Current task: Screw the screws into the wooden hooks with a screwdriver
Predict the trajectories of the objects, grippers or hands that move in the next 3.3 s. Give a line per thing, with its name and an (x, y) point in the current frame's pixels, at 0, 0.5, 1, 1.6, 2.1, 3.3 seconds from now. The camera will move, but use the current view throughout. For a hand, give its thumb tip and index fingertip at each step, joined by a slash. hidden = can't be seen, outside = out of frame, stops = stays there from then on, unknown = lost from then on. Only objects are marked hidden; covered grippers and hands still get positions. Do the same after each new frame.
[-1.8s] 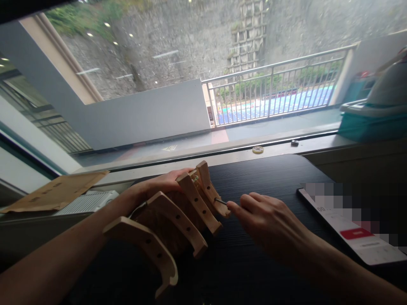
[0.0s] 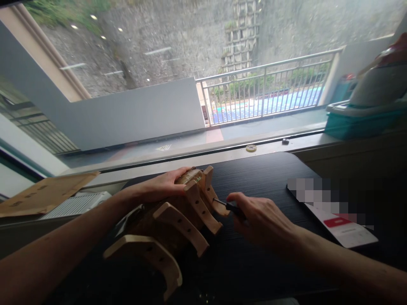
black-handled screwdriver: (230, 207) (231, 204) (230, 204) (232, 203) (226, 199) (232, 204)
right hand: (238, 215)/(228, 205) (232, 205)/(226, 206) (242, 208)/(235, 213) (237, 204)/(231, 201) (239, 203)/(226, 203) (235, 204)/(228, 203)

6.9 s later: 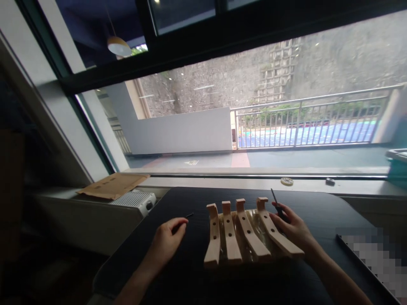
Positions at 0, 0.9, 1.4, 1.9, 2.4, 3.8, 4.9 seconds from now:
wooden hook rack on a tape-wrapped block: (242, 237) (246, 243) (248, 242) (243, 244) (244, 244) (239, 248) (241, 238)
black-handled screwdriver: (279, 208) (271, 211) (272, 212) (254, 200) (263, 206) (278, 194) (297, 290)
small dark screw: (189, 216) (193, 218) (195, 219) (189, 229) hidden hidden hidden
left hand: (188, 225)/(191, 224) (193, 230)/(199, 225) (192, 220)/(197, 218) (187, 229)/(189, 232) (220, 257)/(224, 271) (229, 266)/(235, 273) (229, 248)/(235, 254)
right hand: (271, 211)/(272, 203) (270, 215)/(267, 215) (271, 214)/(267, 216) (255, 207)/(252, 203) (262, 212)/(263, 205) (277, 204)/(273, 190) (284, 292)/(270, 265)

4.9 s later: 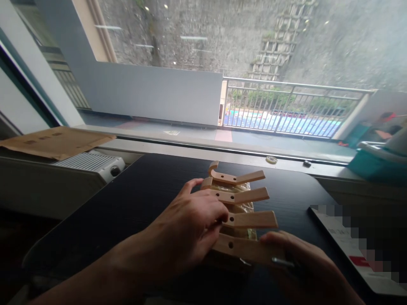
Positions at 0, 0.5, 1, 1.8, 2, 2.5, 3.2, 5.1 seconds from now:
wooden hook rack on a tape-wrapped block: (233, 213) (231, 207) (235, 211) (237, 215) (234, 211) (233, 213) (230, 209) (223, 203)
black-handled screwdriver: (289, 265) hidden hidden (273, 222) (285, 223) (292, 231) (271, 234) hidden
left hand: (218, 225)/(227, 231) (228, 229)/(228, 246) (240, 239)/(237, 252) (235, 227)/(233, 233) (238, 227)/(237, 235) (244, 234)/(242, 244) (237, 233)/(234, 240) (241, 224)/(240, 229)

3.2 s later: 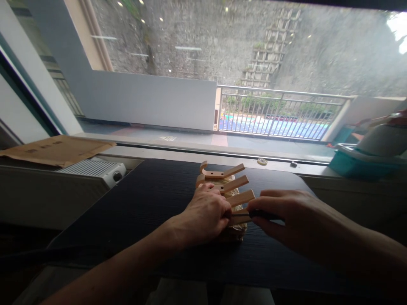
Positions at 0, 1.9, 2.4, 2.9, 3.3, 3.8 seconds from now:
wooden hook rack on a tape-wrapped block: (224, 202) (218, 197) stops
black-handled screwdriver: (253, 214) hidden (229, 197) (227, 192) (229, 198) (227, 198)
left hand: (229, 220)/(227, 226) (232, 212)/(232, 217) (232, 212)/(232, 217) (230, 213)/(234, 216) (229, 212)/(231, 219) (228, 215)/(230, 224)

